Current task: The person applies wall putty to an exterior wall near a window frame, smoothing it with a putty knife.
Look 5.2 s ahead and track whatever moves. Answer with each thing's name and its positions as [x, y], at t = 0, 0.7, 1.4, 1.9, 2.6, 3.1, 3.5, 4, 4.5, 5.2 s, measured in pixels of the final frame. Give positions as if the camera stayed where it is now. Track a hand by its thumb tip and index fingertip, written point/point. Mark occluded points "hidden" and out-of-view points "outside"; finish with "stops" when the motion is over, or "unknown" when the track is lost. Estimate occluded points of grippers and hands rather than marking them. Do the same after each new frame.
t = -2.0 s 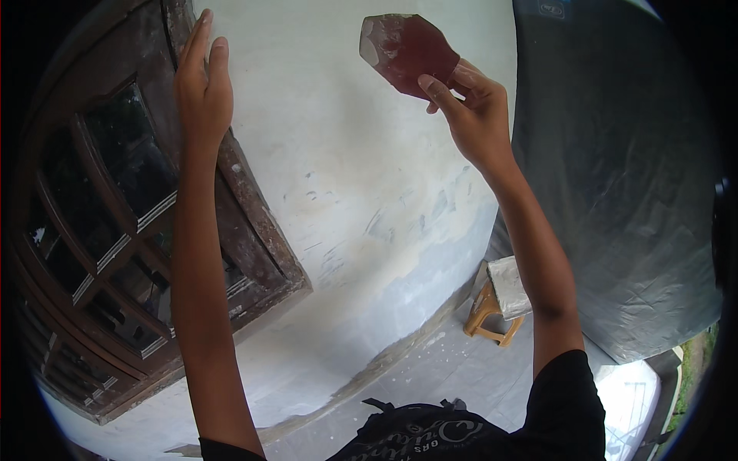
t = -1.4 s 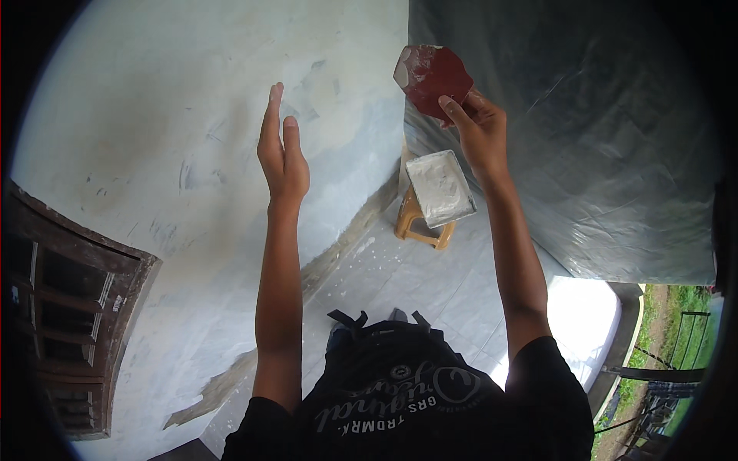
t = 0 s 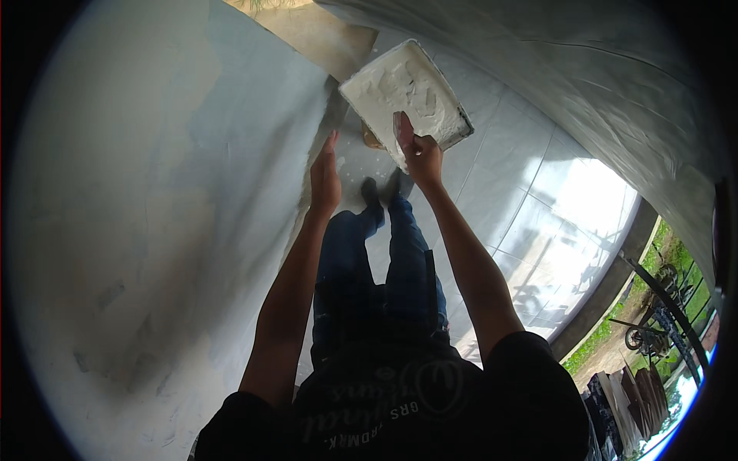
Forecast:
red plastic putty scraper: [404, 130] [361, 118] [355, 141] [386, 134] [362, 156] [416, 164] [398, 141] [398, 136] [397, 135] [405, 134]
left hand: [328, 147]/[332, 130] [316, 104]/[332, 107] [326, 86]/[336, 93] [327, 91]/[339, 100] [331, 91]/[344, 101] [340, 121]/[354, 128] [354, 134]/[367, 140] [359, 129]/[375, 134] [360, 130]/[374, 134] [364, 132]/[374, 135]
right hand: [407, 145]/[410, 139] [361, 137]/[361, 127] [357, 160]/[356, 143] [381, 144]/[382, 143] [358, 164]/[358, 164] [420, 176]/[424, 173] [410, 148]/[413, 142] [408, 141]/[410, 134] [407, 140]/[409, 132] [415, 135]/[418, 127]

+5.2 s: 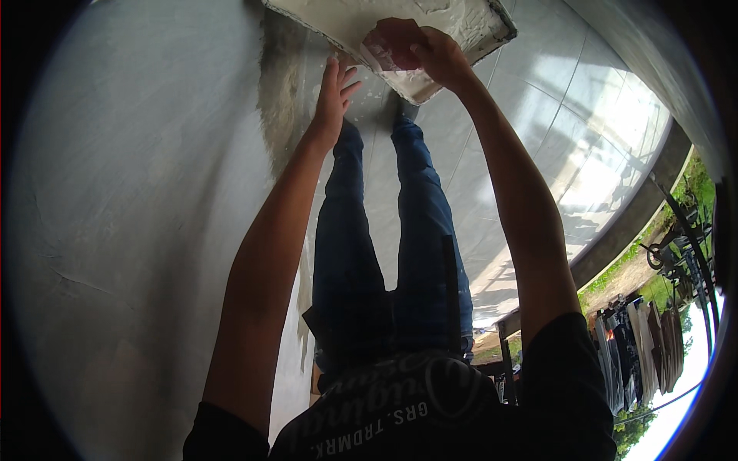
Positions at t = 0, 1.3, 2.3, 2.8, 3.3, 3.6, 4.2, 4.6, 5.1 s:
red plastic putty scraper: [393, 45] [452, 24] [591, 21] outside outside outside outside outside hidden
left hand: [326, 58]/[344, 56] [291, 116]/[316, 92] [135, 333]/[148, 102] unknown
right hand: [410, 44]/[412, 31] [462, 36]/[464, 33] [608, 89]/[586, 19] outside outside outside outside outside unknown

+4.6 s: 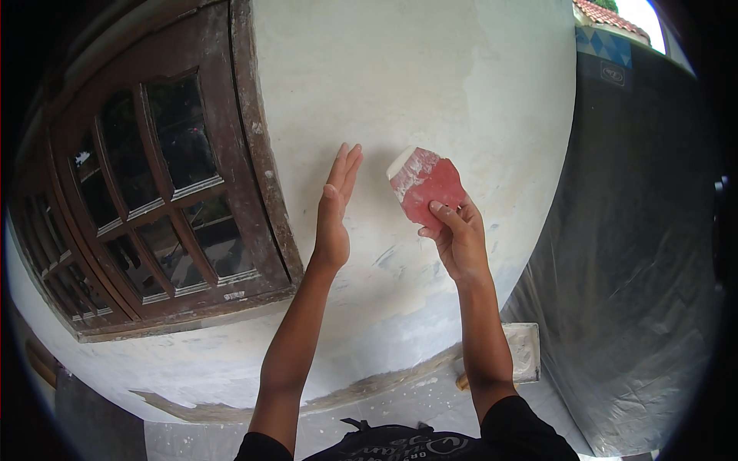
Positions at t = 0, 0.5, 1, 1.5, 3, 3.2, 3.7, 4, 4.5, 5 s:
red plastic putty scraper: [426, 187] [411, 21] outside [355, 20] outside outside outside [355, 26] [354, 16] [357, 0]
left hand: [325, 183]/[345, 143] [334, 90]/[321, 54] [343, 82]/[330, 45] unknown
right hand: [435, 200]/[431, 182] [414, 35]/[415, 23] outside [370, 34]/[361, 21] [390, 6]/outside [380, 4]/outside outside [378, 32]/[366, 17] [378, 25]/[364, 9] [380, 11]/outside

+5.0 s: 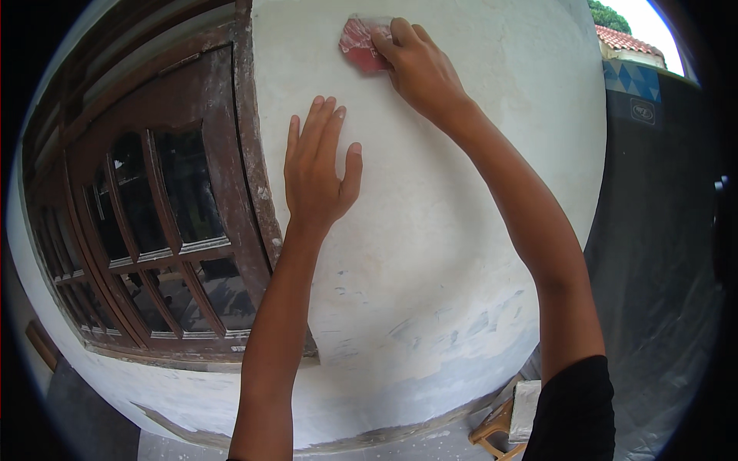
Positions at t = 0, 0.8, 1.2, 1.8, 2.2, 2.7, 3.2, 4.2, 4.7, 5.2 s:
red plastic putty scraper: [367, 44] [378, 63] [373, 56] [377, 66] [388, 7] [422, 59] [461, 14] [394, 40] [432, 68] [446, 62]
left hand: [347, 145]/[341, 110] [367, 153]/[358, 112] [371, 152]/[362, 107] [364, 146]/[353, 105] [367, 111]/[357, 72] [364, 109]/[348, 71] unknown
right hand: [393, 56]/[380, 37] [407, 75]/[388, 52] [399, 68]/[388, 47] [408, 76]/[395, 55] [410, 21]/[408, 12] [442, 71]/[437, 59] [465, 18]/[461, 4] [416, 63]/[407, 60] [466, 77]/[449, 69] [472, 67]/[464, 54]

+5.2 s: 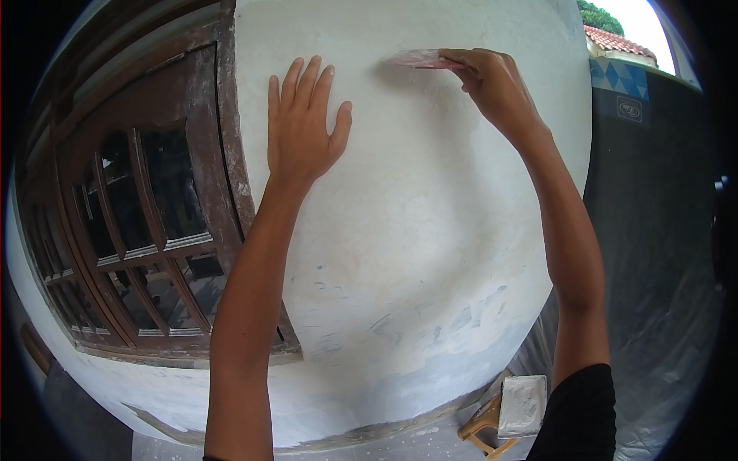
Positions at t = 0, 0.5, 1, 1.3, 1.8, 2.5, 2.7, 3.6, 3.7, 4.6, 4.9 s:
red plastic putty scraper: [423, 60] [445, 128] [443, 31] [421, 28] [387, 26] [373, 45] [377, 63] [383, 40] [386, 87] [384, 30] [348, 14]
right hand: [450, 64]/[442, 51] [475, 121]/[443, 99] [475, 29]/[466, 11] [423, 2]/outside [401, 48]/[389, 36] [391, 72]/[381, 60] [396, 83]/[385, 68] [397, 69]/[384, 50] [400, 101]/[389, 80] [392, 55]/[383, 28] [371, 47]/[362, 20]

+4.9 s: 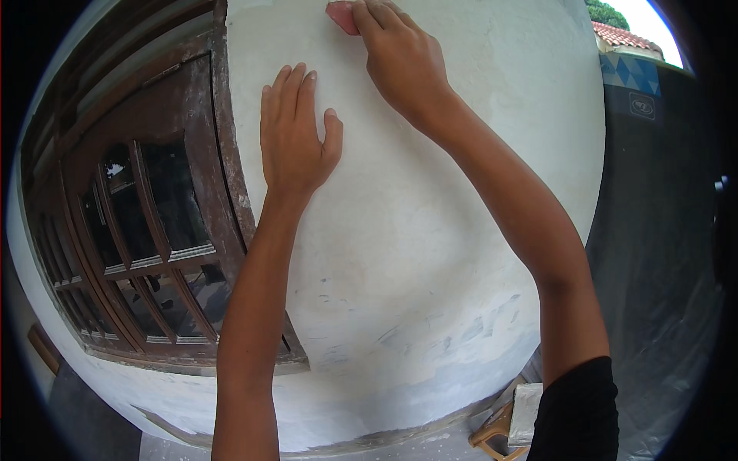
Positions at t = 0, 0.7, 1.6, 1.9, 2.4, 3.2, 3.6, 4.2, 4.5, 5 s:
red plastic putty scraper: [348, 15] [398, 23] [538, 277] [543, 352] [563, 381] [553, 414] [524, 443] [504, 437] stops
left hand: [325, 111]/[317, 74] [324, 109]/[316, 73] [445, 279]/[435, 239] [488, 328]/[490, 302] [523, 343]/[526, 327] [519, 381]/[521, 373] [502, 411]/[501, 407] [494, 419]/[490, 421] [490, 421]/[487, 425] [488, 421]/[484, 425]
right hand: [375, 49]/[363, 20] [407, 44]/[394, 18] [547, 287]/[538, 277] [547, 358]/[543, 351] [564, 388]/[564, 383] [554, 417]/[554, 415] [526, 445]/[527, 445] [508, 441]/[508, 440] stops

